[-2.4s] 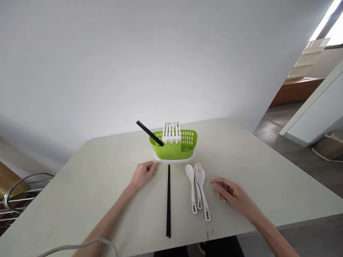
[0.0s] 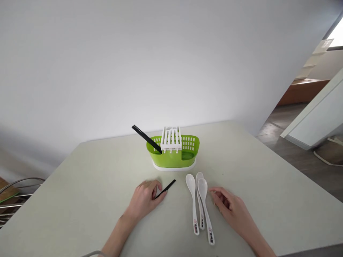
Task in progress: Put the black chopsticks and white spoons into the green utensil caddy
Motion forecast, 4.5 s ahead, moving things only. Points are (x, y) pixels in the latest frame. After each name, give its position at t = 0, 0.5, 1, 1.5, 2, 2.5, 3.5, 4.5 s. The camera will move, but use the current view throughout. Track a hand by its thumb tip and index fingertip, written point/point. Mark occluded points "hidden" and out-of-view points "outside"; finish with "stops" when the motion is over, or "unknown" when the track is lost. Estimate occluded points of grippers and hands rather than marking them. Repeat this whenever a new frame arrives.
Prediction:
pair of black chopsticks: (154, 198) (155, 197) (155, 198) (154, 198) (154, 198) (154, 198) (159, 197) (152, 182)
left hand: (164, 192)/(160, 193) (164, 191)/(159, 193) (164, 191)/(159, 192) (164, 191)/(160, 192) (164, 191)/(160, 191) (164, 191)/(160, 191) (156, 198)/(157, 199) (152, 176)/(153, 180)

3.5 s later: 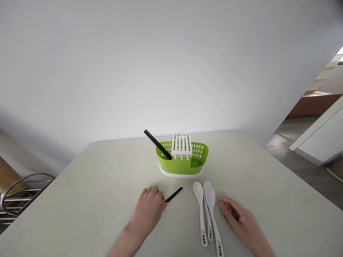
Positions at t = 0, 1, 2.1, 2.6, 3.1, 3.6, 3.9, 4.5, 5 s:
pair of black chopsticks: (166, 202) (166, 186) (181, 189) (174, 191) (119, 148) (146, 143) (152, 144) (157, 145) (158, 144)
left hand: (163, 202)/(163, 204) (165, 180)/(165, 184) (178, 182)/(177, 186) (170, 183)/(169, 189) (113, 144)/(115, 145) (145, 138)/(143, 141) (153, 140)/(150, 144) (161, 144)/(155, 148) (161, 162)/(157, 167)
right hand: (220, 205)/(216, 204) (220, 205)/(214, 204) (207, 215)/(188, 221) (201, 217)/(185, 222) (246, 199)/(236, 199) (247, 206)/(241, 207) (243, 206)/(237, 208) (241, 207)/(236, 207) (239, 207)/(234, 208)

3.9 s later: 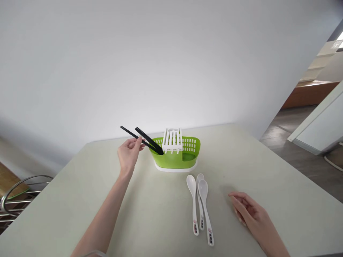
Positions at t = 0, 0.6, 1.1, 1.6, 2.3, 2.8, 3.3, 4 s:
pair of black chopsticks: (141, 141) (149, 142) stops
white spoon: (194, 203) (194, 203) (194, 203) (194, 202) (194, 209) (167, 214) (142, 191) (138, 138)
left hand: (143, 137)/(141, 141) (152, 141)/(147, 145) (153, 158)/(150, 164) (194, 191)/(192, 175) (195, 191)/(187, 184) (171, 193)/(171, 187) (134, 172)/(134, 167) (133, 134)/(121, 128)

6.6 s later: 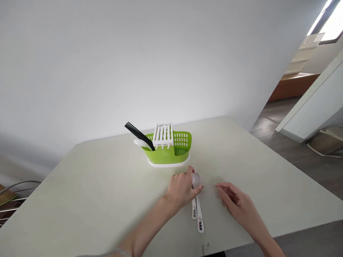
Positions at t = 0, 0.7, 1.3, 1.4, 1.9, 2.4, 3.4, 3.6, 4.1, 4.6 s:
white spoon: (198, 201) (197, 200) (150, 175) (130, 163) (127, 139) (141, 146) stops
white spoon: (193, 200) (193, 200) (193, 200) (193, 200) (193, 200) (193, 200) (193, 200) (193, 200) (193, 200) (191, 193)
left hand: (202, 186)/(194, 174) (205, 185)/(198, 186) (141, 162)/(146, 165) (119, 155)/(127, 156) (121, 136)/(124, 135) (140, 144)/(141, 143) (139, 145)/(131, 146) (131, 152)/(123, 156) (193, 187)/(188, 173) (198, 181)/(191, 171)

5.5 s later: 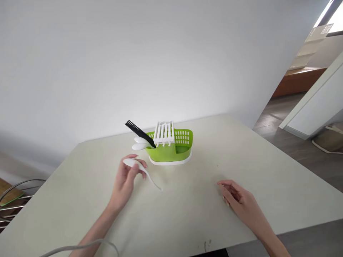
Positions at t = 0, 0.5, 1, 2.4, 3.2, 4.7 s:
white spoon: (144, 170) (127, 142) (142, 147) (216, 127) stops
green utensil caddy: (168, 145) (168, 145) (168, 145) (168, 145) (168, 145) (220, 129)
left hand: (136, 164)/(138, 157) (124, 144)/(114, 141) (148, 149)/(143, 143) (150, 184)/(148, 189) (152, 183)/(151, 189) (154, 182)/(152, 189)
right hand: (221, 187)/(218, 187) (221, 186)/(217, 187) (221, 185)/(217, 187) (222, 189)/(220, 190) (211, 182)/(209, 180) (230, 137)/(235, 136)

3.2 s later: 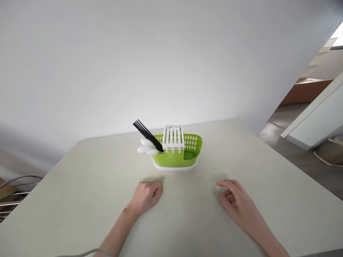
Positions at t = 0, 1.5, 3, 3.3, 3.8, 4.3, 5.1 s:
green utensil caddy: (175, 150) (227, 135) stops
right hand: (219, 192)/(216, 189) (237, 145)/(241, 143) (246, 165)/(241, 166) (246, 165)/(241, 166) (246, 165)/(241, 165) (247, 165)/(242, 166) (240, 160)/(246, 141)

